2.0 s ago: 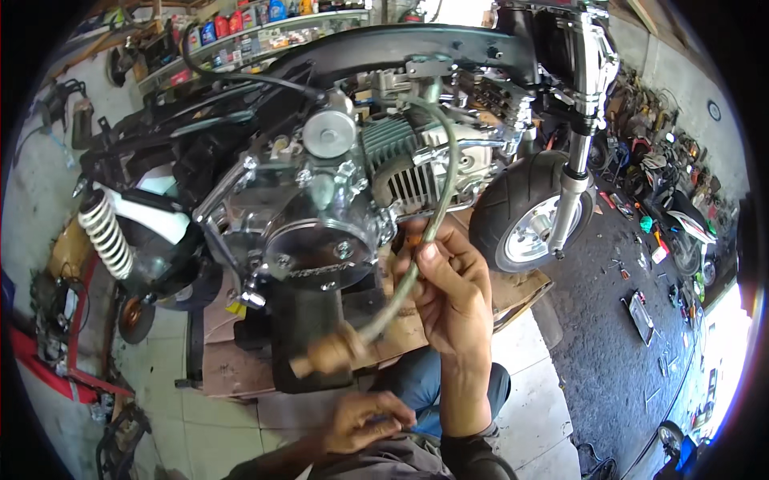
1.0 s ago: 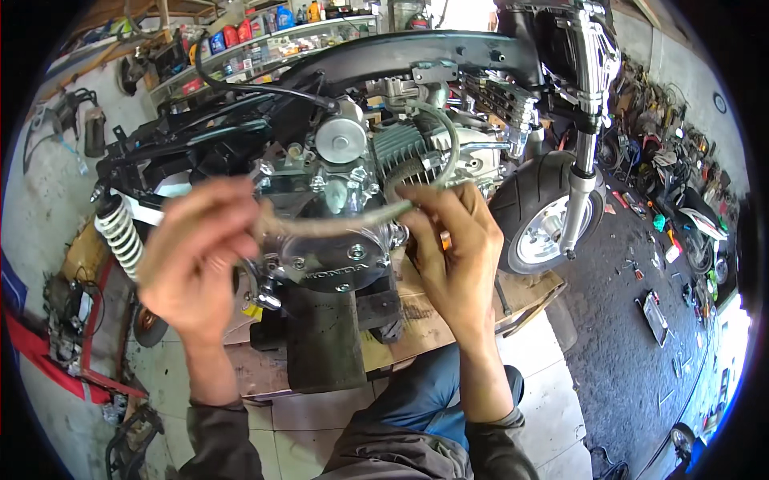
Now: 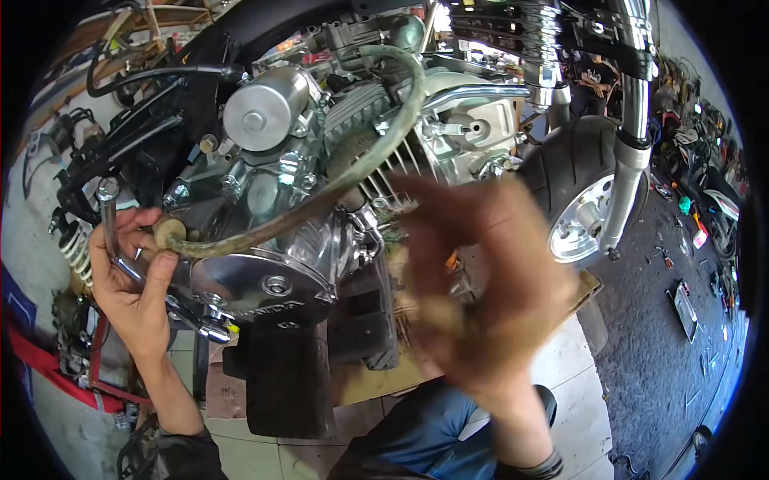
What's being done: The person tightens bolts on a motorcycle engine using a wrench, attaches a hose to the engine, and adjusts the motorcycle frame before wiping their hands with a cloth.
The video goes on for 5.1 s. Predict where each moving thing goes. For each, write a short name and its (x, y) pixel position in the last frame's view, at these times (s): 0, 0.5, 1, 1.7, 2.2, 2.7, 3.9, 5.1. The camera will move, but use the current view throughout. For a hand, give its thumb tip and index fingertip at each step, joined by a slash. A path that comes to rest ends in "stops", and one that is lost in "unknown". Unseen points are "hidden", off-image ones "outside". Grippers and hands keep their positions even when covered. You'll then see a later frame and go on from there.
translucent fuel hose with filter: (358, 174) (345, 221) (354, 228) (354, 203) (341, 198) (340, 208) (365, 164) (444, 210)
left hand: (164, 250)/(132, 208) (182, 243)/(143, 221) (182, 244)/(143, 221) (180, 238)/(144, 216) (168, 254)/(133, 208) (162, 245)/(126, 211) (163, 251)/(143, 231) (208, 305)/(182, 284)
right hand: (416, 227)/(413, 142) (420, 34)/(442, 15) (431, 31)/(446, 15) (433, 44)/(443, 20) (551, 318)/(550, 298) (515, 401)/(518, 395) unknown

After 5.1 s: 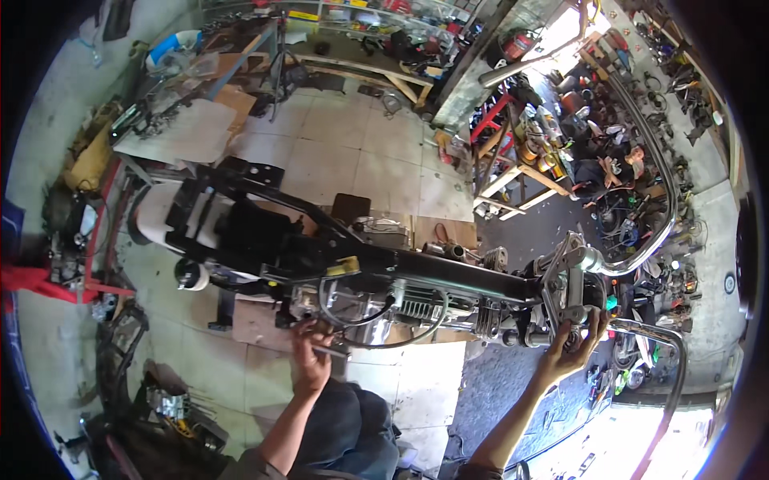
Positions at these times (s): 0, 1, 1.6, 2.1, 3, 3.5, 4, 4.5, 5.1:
translucent fuel hose with filter: (423, 336) (411, 352) stops
left hand: (327, 338)/(321, 333) (239, 452)/(235, 446) (175, 413)/(176, 406) (136, 395)/(140, 393) (106, 268)/(109, 267) (107, 212)/(105, 221) (128, 196)/(131, 197) (141, 168)/(145, 170) (198, 165)/(218, 161)
right hand: (573, 322)/(596, 310) (553, 331)/(591, 306) (439, 366)/(451, 354) (196, 309)/(208, 293) (189, 250)/(217, 251) (203, 250)/(228, 255) (201, 252)/(227, 260) (201, 258)/(228, 267) (199, 257)/(222, 269)

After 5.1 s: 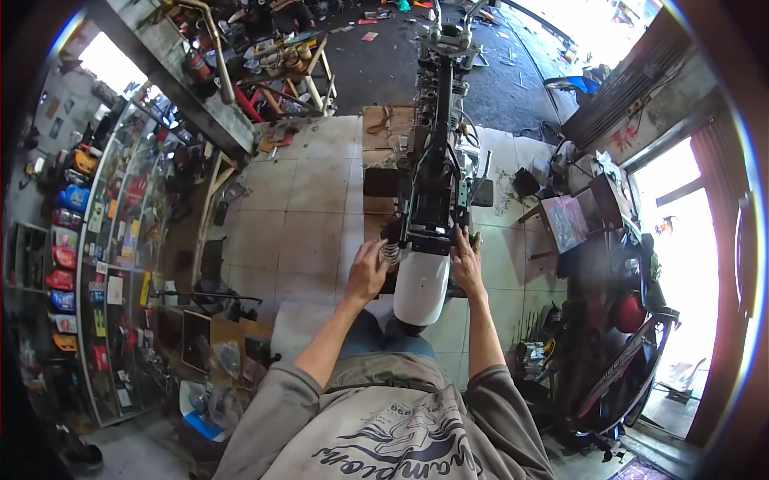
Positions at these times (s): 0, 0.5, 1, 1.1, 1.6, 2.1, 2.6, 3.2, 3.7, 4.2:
left hand: (387, 262)/(384, 244) (407, 259)/(411, 228) (391, 250)/(411, 219) (387, 248)/(412, 221) (377, 244)/(409, 229) (341, 241)/(363, 258) (190, 231)/(196, 265) (160, 267)/(164, 273) (130, 275)/(134, 288) (166, 301)/(173, 308)
right hand: (451, 249)/(458, 226) (435, 260)/(460, 241) unknown

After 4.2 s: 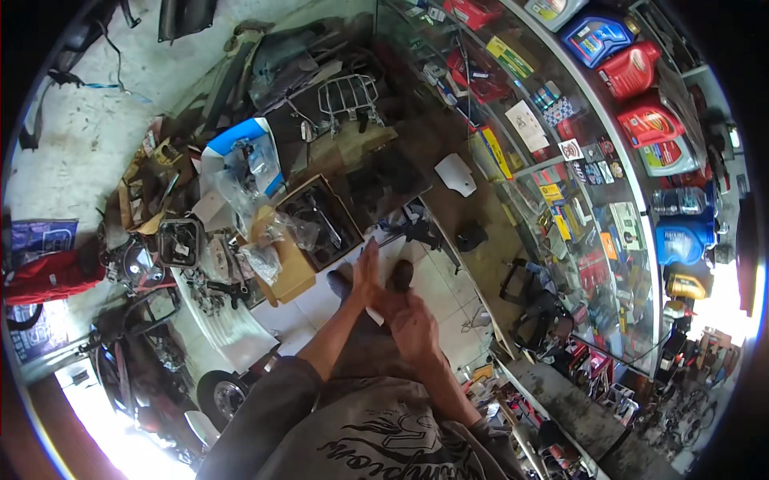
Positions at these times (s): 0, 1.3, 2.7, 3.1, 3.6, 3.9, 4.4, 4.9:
black metal box-shaped bracket: (326, 221) (380, 239) (306, 452) (282, 477) outside outside outside outside
stained cloth rag: hidden hidden hidden (322, 447) (322, 447) (322, 447) (322, 447) (332, 468)
left hand: (383, 254)/(377, 241) (386, 268)/(388, 263) (277, 445)/(296, 429) (275, 472)/(272, 455) outside outside outside/(360, 475) outside
right hand: (418, 291)/(385, 284) (443, 247)/(464, 211) (319, 474)/(299, 464) outside/(246, 469) (272, 472)/(263, 465) (321, 468)/(318, 465) (333, 443)/(321, 444) (330, 461)/(328, 457)

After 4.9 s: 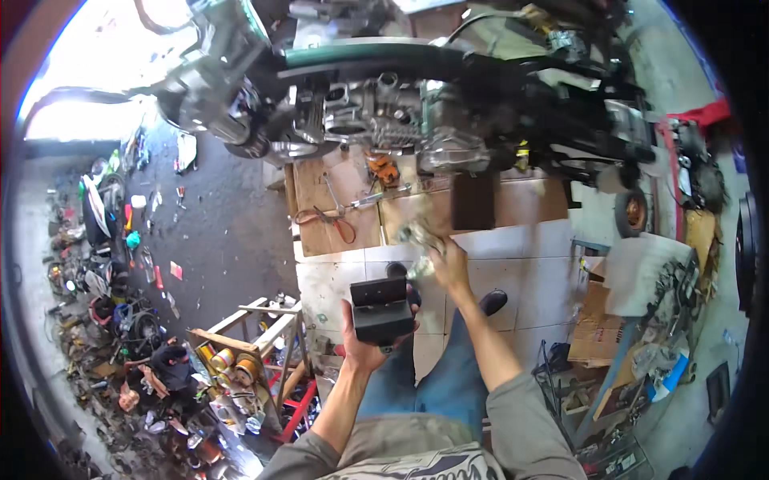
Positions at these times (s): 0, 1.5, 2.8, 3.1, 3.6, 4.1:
black metal box-shaped bracket: (382, 310) (662, 427) hidden (678, 393) (629, 435) (636, 447)
stained cloth rag: (419, 241) (666, 449) (688, 423) (654, 433) (658, 471) hidden
left hand: (341, 298)/(395, 285) (666, 401)/(658, 422) (679, 381)/(662, 409) (688, 343)/(674, 396) (671, 411)/(655, 407) (689, 380)/(648, 442)
right hand: (434, 248)/(437, 242) (638, 458)/(657, 448) (668, 427)/(678, 415) (625, 442)/(636, 435) (638, 471)/(667, 441) outside

